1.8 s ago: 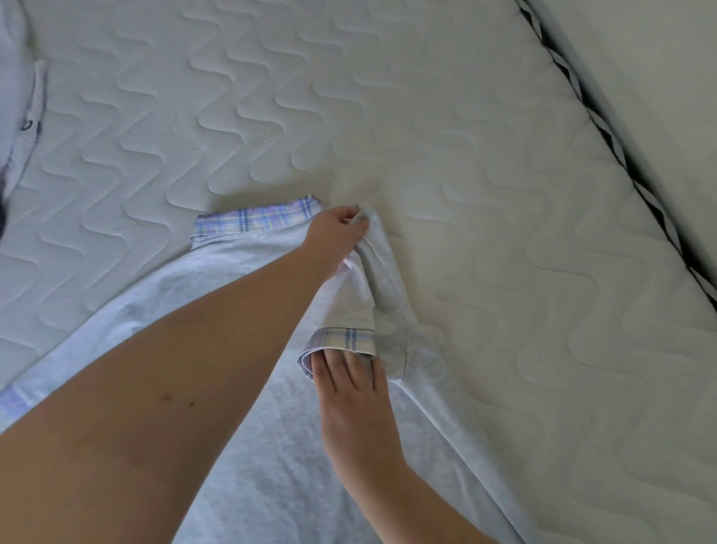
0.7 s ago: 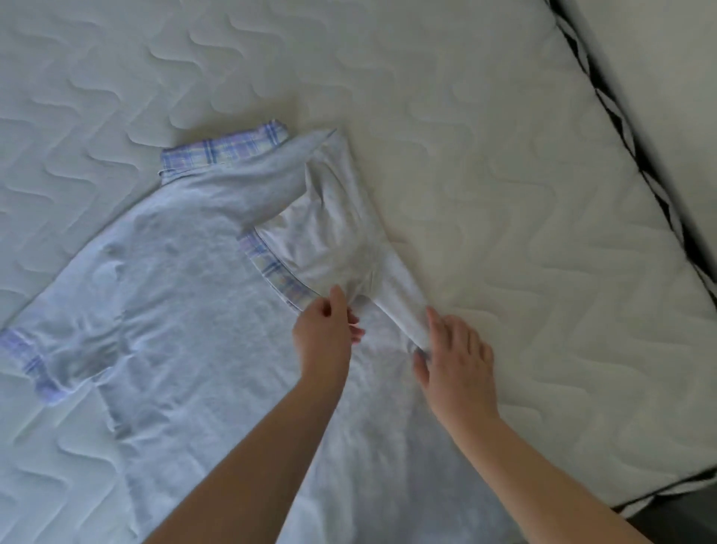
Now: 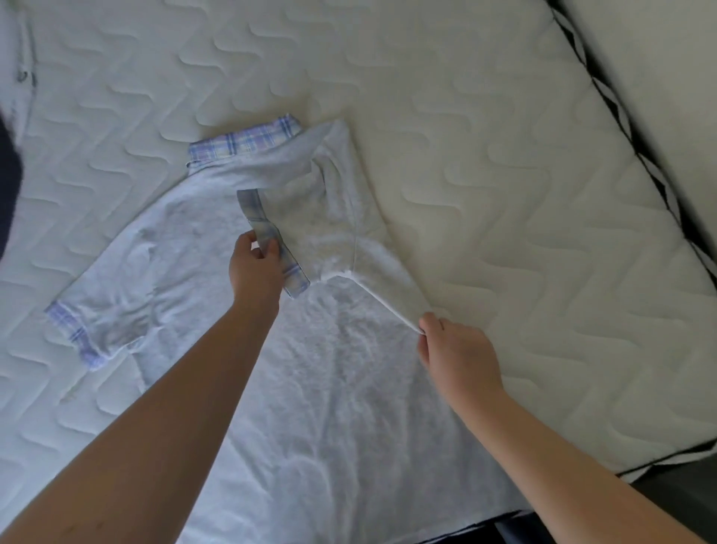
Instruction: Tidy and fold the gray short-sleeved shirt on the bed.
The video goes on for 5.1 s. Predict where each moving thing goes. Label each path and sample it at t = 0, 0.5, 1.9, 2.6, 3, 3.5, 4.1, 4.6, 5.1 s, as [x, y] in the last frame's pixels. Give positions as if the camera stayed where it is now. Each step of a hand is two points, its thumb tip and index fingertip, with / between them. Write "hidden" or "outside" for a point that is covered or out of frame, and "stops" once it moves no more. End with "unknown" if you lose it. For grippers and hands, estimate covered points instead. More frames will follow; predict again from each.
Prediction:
gray short-sleeved shirt with plaid trim: [286, 342] [277, 339] [268, 335] [267, 334] [264, 339] [265, 334] [263, 346] [265, 332] [269, 332]
left hand: [271, 239]/[267, 235] [347, 287]/[343, 298] [430, 433]/[422, 420] [435, 497]/[423, 488] [432, 511]/[429, 514] [422, 508]/[421, 506] [433, 494]/[436, 499] [434, 529]/[426, 520] [418, 500]/[417, 506]
right hand: [431, 348]/[434, 339] [407, 361]/[413, 341] [438, 406]/[457, 412] [471, 451]/[481, 456] [449, 462]/[454, 478] [452, 481]/[469, 467] [453, 490]/[471, 447] [500, 530]/[490, 505] [472, 488]/[495, 515]

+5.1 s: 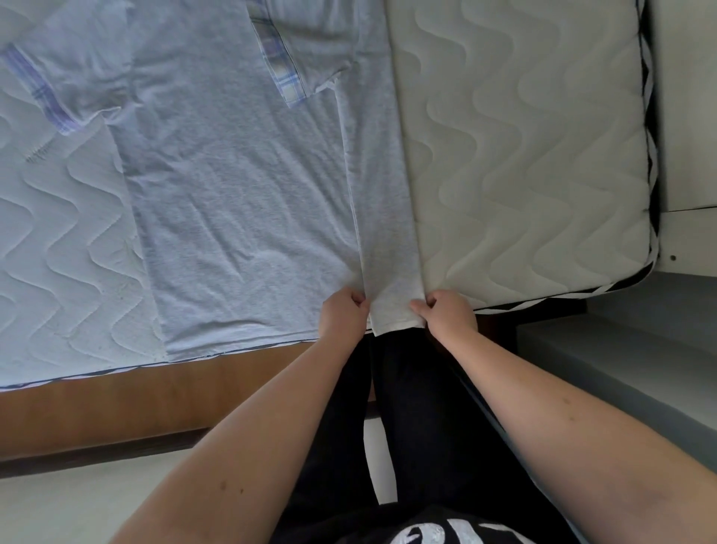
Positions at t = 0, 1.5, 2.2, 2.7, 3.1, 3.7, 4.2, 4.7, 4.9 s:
gray short-sleeved shirt with plaid trim: [260, 126] [263, 133] [274, 139] [268, 144] [261, 125] [256, 117] stops
left hand: [367, 297]/[366, 301] outside outside outside outside [304, 10]/outside [340, 79]/[324, 38] [308, 112]/[315, 72] [313, 115]/[320, 79]
right hand: [411, 298]/[424, 314] [371, 19]/[388, 3] outside outside [336, 15]/outside outside outside outside outside

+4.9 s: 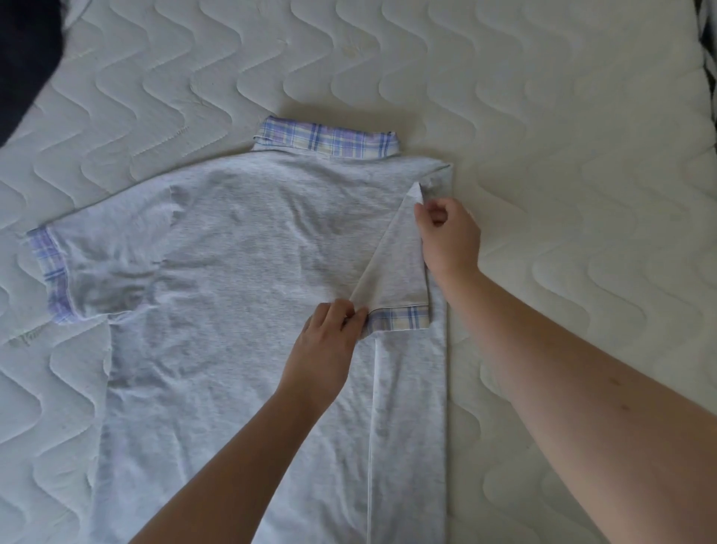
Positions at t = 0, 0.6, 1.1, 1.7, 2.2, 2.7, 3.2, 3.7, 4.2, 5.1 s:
gray short-sleeved shirt with plaid trim: [274, 353] [278, 353] [278, 357] [289, 362] [289, 362] [283, 360] [260, 358] [251, 347] [267, 373] [299, 365]
left hand: [345, 346]/[361, 315] [386, 342]/[392, 323] [384, 323]/[369, 283] [391, 339]/[376, 295] [390, 337]/[377, 295] [267, 337]/[272, 290] [96, 270]/[67, 228] [57, 237]/[62, 248] [212, 255]/[217, 245] [216, 211]/[214, 191]
right hand: [420, 205]/[425, 209] [429, 179]/[436, 179] [404, 313]/[416, 276] [403, 335]/[410, 298] [400, 336]/[407, 297] [352, 319]/[358, 279] [201, 227]/[212, 199] [215, 181]/[226, 179] [260, 175]/[242, 190] [263, 228]/[281, 246]

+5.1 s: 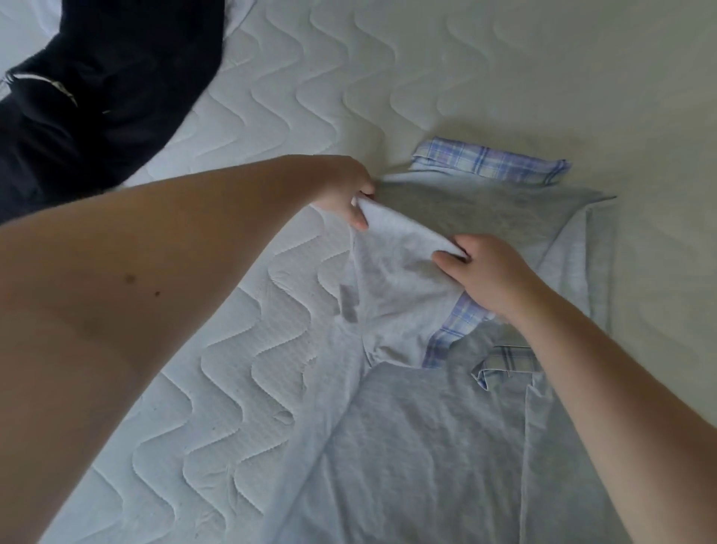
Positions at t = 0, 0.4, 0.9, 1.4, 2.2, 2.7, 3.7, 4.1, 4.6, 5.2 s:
gray short-sleeved shirt with plaid trim: [459, 393] [468, 389] [467, 386] [465, 385] [461, 398] [465, 404] [469, 413] [469, 407] [470, 424] [470, 421]
left hand: [367, 227]/[361, 206] [393, 198]/[382, 175] [372, 194]/[376, 181] [388, 193]/[386, 177] [321, 397]/[321, 422] [297, 474]/[306, 494] [313, 535]/[319, 535] outside outside outside
right hand: [433, 251]/[447, 270] [461, 245]/[476, 267] [467, 288]/[476, 278] [488, 287]/[500, 283] [347, 371]/[370, 366] [343, 446]/[347, 450] outside outside outside outside

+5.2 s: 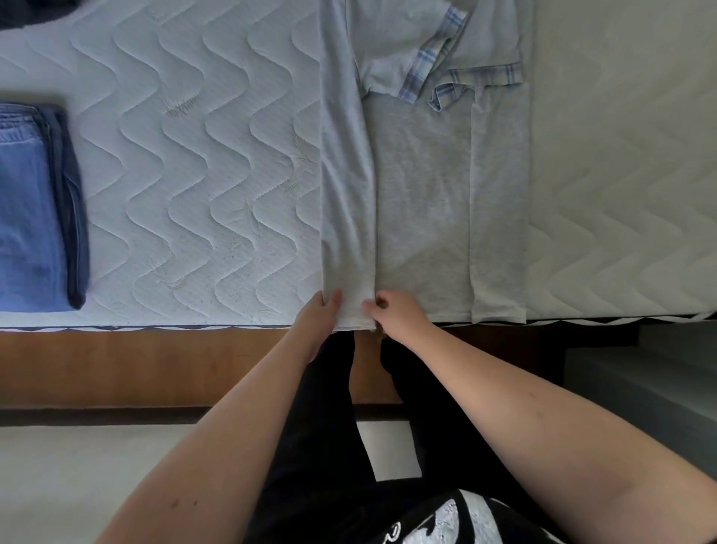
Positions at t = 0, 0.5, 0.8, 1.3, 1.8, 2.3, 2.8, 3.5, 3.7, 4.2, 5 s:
gray short-sleeved shirt with plaid trim: [426, 112] [425, 114] [427, 116] [424, 108] [426, 105] [428, 106] [428, 108] [429, 111] [429, 110] [430, 92] [431, 106]
left hand: [339, 288]/[341, 296] [331, 279]/[317, 277] [333, 192]/[325, 190] [331, 147]/[321, 140] [371, 123]/[362, 87] [358, 58]/[359, 51] outside outside outside [375, 50]/[362, 12] outside/[352, 19]
right hand: [361, 300]/[366, 313] [373, 265]/[382, 271] [365, 171]/[376, 170] [371, 126]/[379, 140] [404, 64]/[411, 74] [398, 49]/[400, 94] outside [414, 17]/[440, 14] outside outside [389, 67]/[403, 28]

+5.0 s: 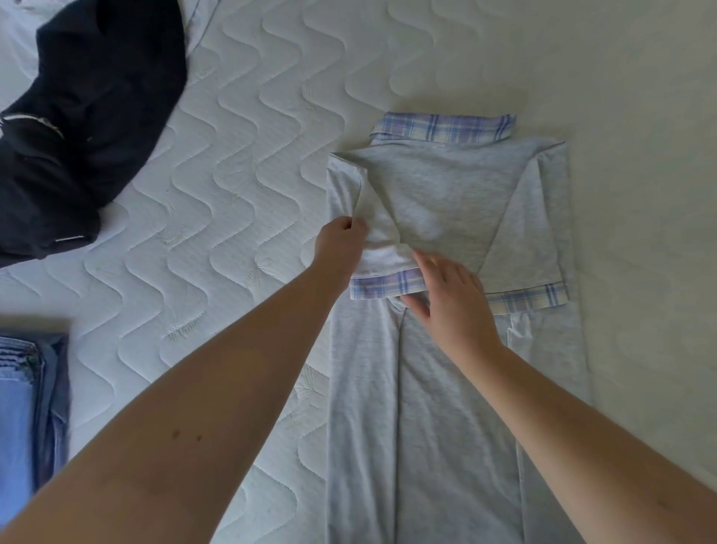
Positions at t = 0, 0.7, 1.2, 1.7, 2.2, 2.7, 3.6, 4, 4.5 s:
gray short-sleeved shirt with plaid trim: [457, 337] [457, 334] [457, 336] [457, 338] [455, 343] [458, 344] [458, 351] [459, 352] [456, 347]
left hand: [362, 219]/[363, 239] [357, 179]/[362, 198] [379, 262]/[366, 258] [408, 309]/[395, 268] [412, 420]/[385, 374] outside/[423, 518] outside [348, 494]/[326, 473] [334, 457]/[333, 459]
right hand: [406, 294]/[420, 252] [449, 309]/[436, 279] [422, 279]/[437, 283] [419, 340]/[422, 302] [488, 423]/[508, 382] outside/[509, 515] outside [401, 458]/[404, 444] [416, 422]/[415, 431]

